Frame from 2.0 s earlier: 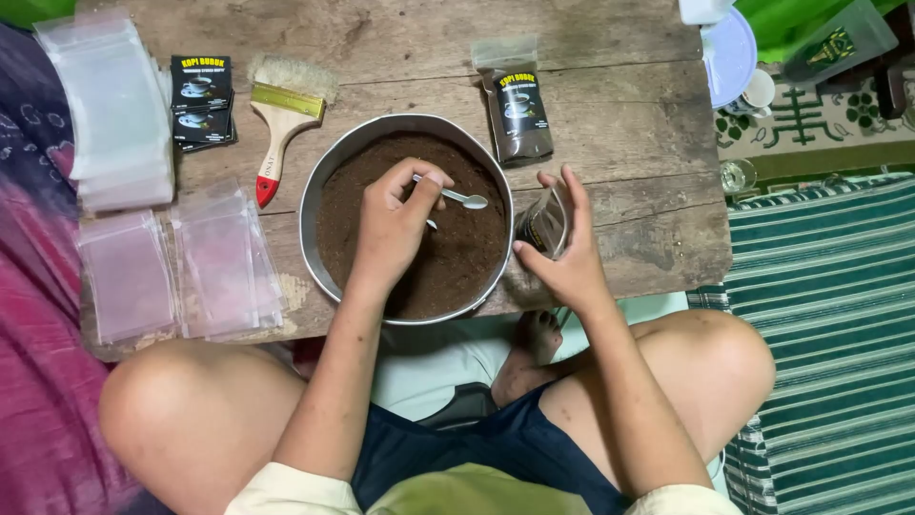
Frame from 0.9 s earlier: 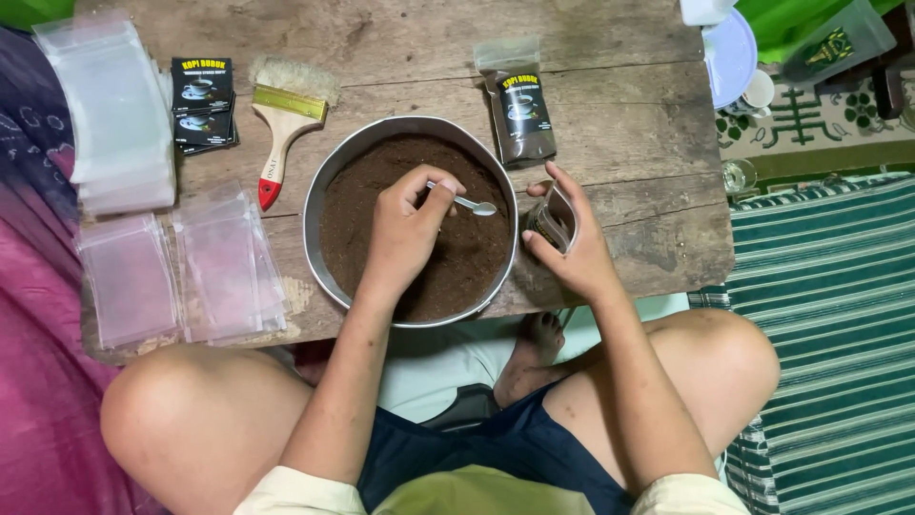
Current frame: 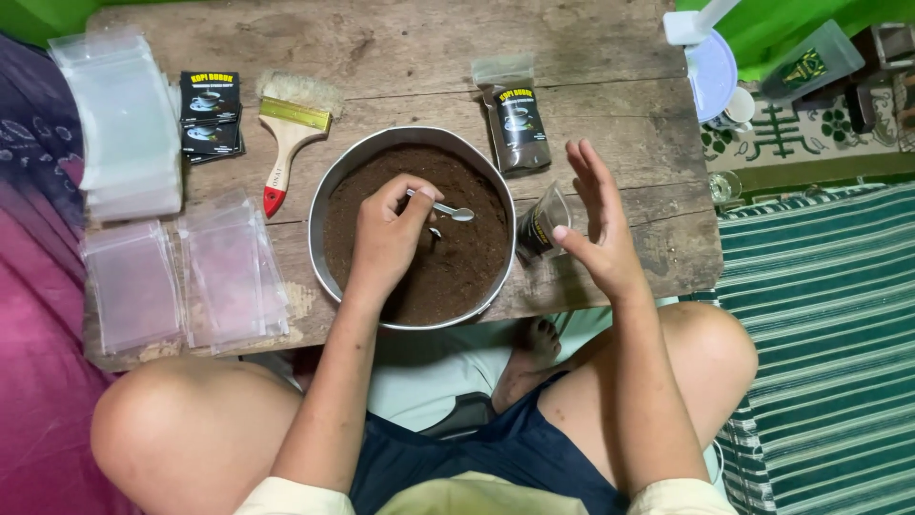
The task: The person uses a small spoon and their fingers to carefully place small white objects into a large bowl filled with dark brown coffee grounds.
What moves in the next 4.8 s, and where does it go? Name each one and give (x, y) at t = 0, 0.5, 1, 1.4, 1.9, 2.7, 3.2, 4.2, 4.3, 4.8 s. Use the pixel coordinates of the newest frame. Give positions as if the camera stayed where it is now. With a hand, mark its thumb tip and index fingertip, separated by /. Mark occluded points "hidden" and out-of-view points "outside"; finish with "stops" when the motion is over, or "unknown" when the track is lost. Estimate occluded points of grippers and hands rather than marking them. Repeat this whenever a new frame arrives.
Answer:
small white plastic spoon: (443, 209) hidden hidden hidden (388, 203) (391, 231) (393, 248) (383, 195) hidden hidden
small metal spoon: (435, 233) (419, 240) (438, 230) (433, 229) (417, 209) (437, 259) (430, 231) (428, 194) (430, 202) (446, 226)
left hand: (427, 197)/(443, 201) (377, 244)/(377, 248) (396, 242)/(392, 249) (387, 225)/(386, 226) (404, 222)/(406, 218) (390, 281)/(393, 287) (385, 237)/(400, 234) (389, 211)/(395, 207) (384, 207)/(391, 203) (388, 219)/(396, 227)
right hand: (544, 233)/(581, 145) (432, 267)/(416, 248) (437, 238)/(434, 231) (432, 235)/(428, 229) (430, 234)/(414, 223) (439, 268)/(440, 265) (434, 234)/(439, 235) (431, 202)/(420, 193) (434, 212)/(424, 204) (446, 225)/(448, 227)

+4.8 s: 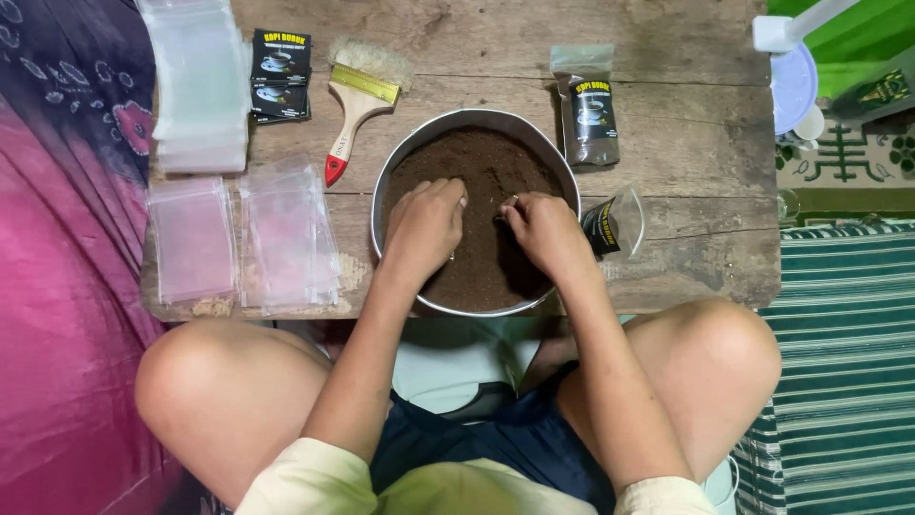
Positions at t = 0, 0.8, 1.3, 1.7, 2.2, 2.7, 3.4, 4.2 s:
small metal spoon: (503, 213) (499, 219) (506, 219) (514, 188) (480, 158) (497, 189) (515, 217) (498, 181)
left hand: (455, 199)/(459, 209) (469, 222)/(463, 230) (462, 213)/(459, 218) (457, 199)/(458, 199) (461, 173)/(469, 170) (451, 199)/(459, 194) (448, 232)/(449, 240) (439, 178)/(447, 172)
right hand: (508, 212)/(508, 214) (505, 228)/(504, 224) (513, 225)/(505, 216) (518, 199)/(511, 180) (485, 172)/(478, 164) (501, 191)/(495, 185) (515, 224)/(519, 232) (502, 186)/(492, 175)

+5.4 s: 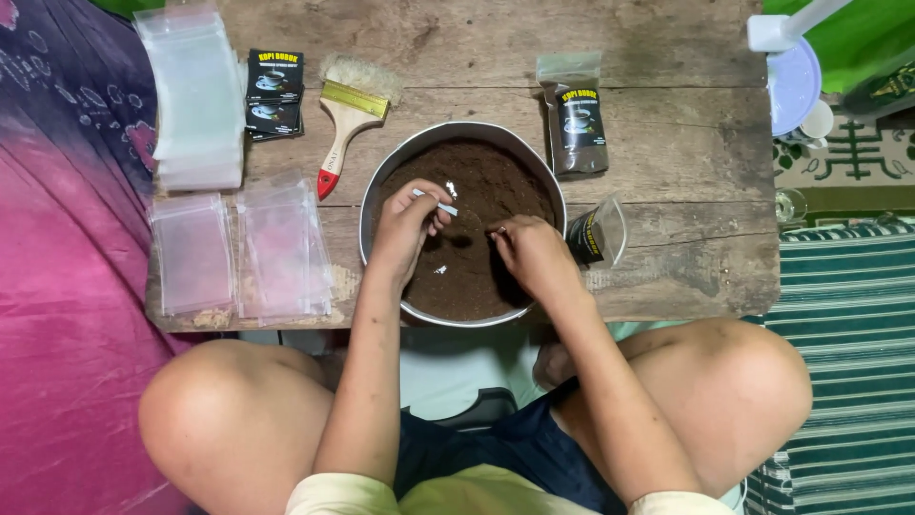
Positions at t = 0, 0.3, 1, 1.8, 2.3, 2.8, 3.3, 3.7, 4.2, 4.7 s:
small white plastic spoon: (445, 207) (441, 203) (424, 199) (420, 200) (419, 200) (413, 198) (412, 197) (424, 199) (476, 195) (520, 192)
small metal spoon: (493, 233) (497, 229) (479, 220) (473, 234) (477, 225) (475, 240) (474, 232) stops
left hand: (434, 199)/(447, 200) (430, 194)/(442, 194) (410, 190)/(422, 189) (406, 191)/(419, 189) (408, 192)/(419, 189) (401, 190)/(412, 187) (400, 189)/(410, 187) (410, 188)/(421, 187) (462, 181)/(474, 183) (509, 177)/(520, 181)
right hand: (498, 241)/(494, 236) (489, 251)/(491, 201) (495, 228)/(478, 206) (478, 242)/(473, 209) (483, 232)/(476, 223) (479, 246)/(474, 239) (477, 245)/(471, 220) (492, 255)/(500, 181) (581, 271)/(647, 167) (563, 256)/(595, 173)

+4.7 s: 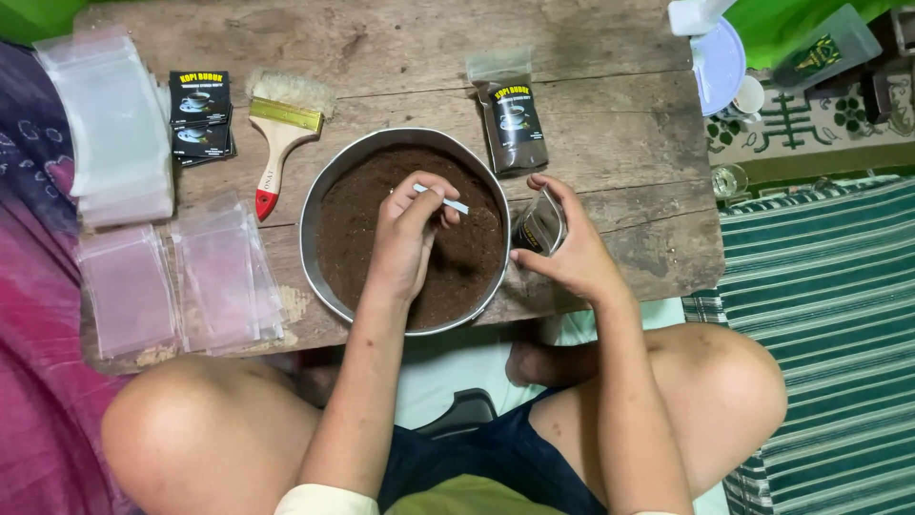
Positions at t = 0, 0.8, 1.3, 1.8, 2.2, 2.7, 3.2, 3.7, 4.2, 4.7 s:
small white plastic spoon: (455, 205) (513, 213) (417, 187) (414, 233) (412, 262) (381, 199) (384, 209) (387, 218) (390, 228) hidden
small metal spoon: (422, 244) (422, 244) (422, 244) (422, 244) (425, 233) (438, 198) (444, 208) (449, 231) (435, 210) (430, 210)
left hand: (442, 190)/(454, 193) (506, 217)/(520, 214) (402, 188)/(420, 182) (371, 242)/(376, 245) (399, 249)/(415, 257) (388, 218)/(396, 211) (383, 226)/(391, 219) (388, 247)/(400, 251) (377, 218)/(392, 221) (359, 200)/(368, 207)
right hand: (511, 262)/(533, 177) (509, 255)/(522, 177) (553, 225)/(581, 152) (420, 254)/(410, 223) (426, 237)/(426, 232) (441, 213)/(429, 197) (451, 218)/(440, 208) (448, 239)/(451, 240) (436, 215)/(430, 211) (433, 213)/(424, 204)

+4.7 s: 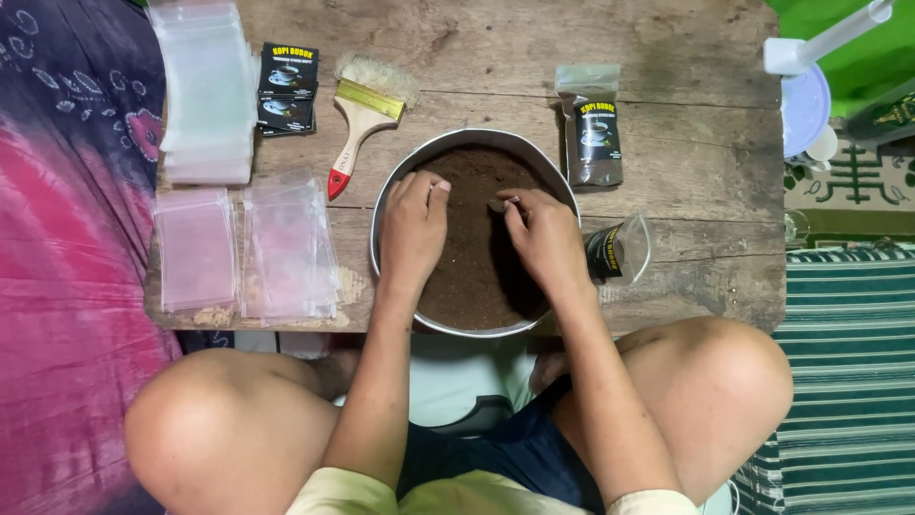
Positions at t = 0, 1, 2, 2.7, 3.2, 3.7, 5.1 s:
small metal spoon: (502, 205) (516, 258) (500, 271) (517, 218) (497, 203) (509, 224) (498, 227)
left hand: (443, 186)/(447, 194) (444, 241)/(441, 255) (461, 269)/(461, 279) (453, 222)/(448, 227) (457, 208)/(471, 204) (451, 242)/(455, 249) (430, 192)/(442, 193)
right hand: (509, 209)/(499, 199) (519, 245)/(523, 251) (505, 273)/(511, 272) (525, 221)/(518, 213) (505, 217)/(494, 208) (518, 228)/(508, 221) (509, 239)/(515, 191)

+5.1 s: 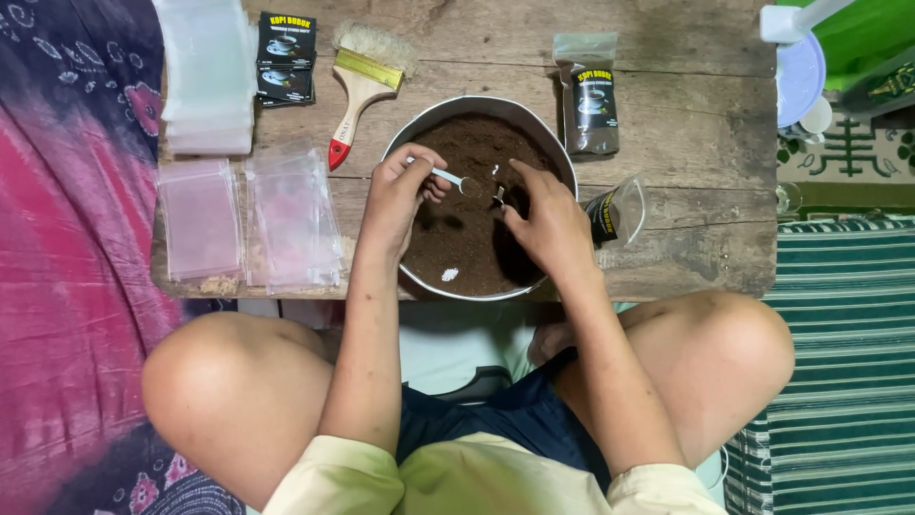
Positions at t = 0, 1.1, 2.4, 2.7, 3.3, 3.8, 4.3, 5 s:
small white plastic spoon: (450, 177) (591, 184) hidden hidden hidden hidden hidden (455, 206)
small metal spoon: (500, 197) (500, 197) (500, 197) (500, 197) (488, 183) (486, 179) (486, 218) (477, 199)
left hand: (430, 163)/(443, 164) (574, 169)/(584, 170) (451, 180)/(449, 187) (472, 221)/(470, 218) (449, 204)/(454, 202) (457, 211)/(464, 214) (443, 220)/(441, 238) (449, 194)/(461, 196)
right hand: (509, 212)/(514, 164) (571, 222)/(611, 170) (618, 193)/(647, 145) (491, 220)/(491, 168) (491, 190)/(483, 178) (490, 188)/(485, 182) (491, 223)/(486, 220) (484, 204)/(482, 198)

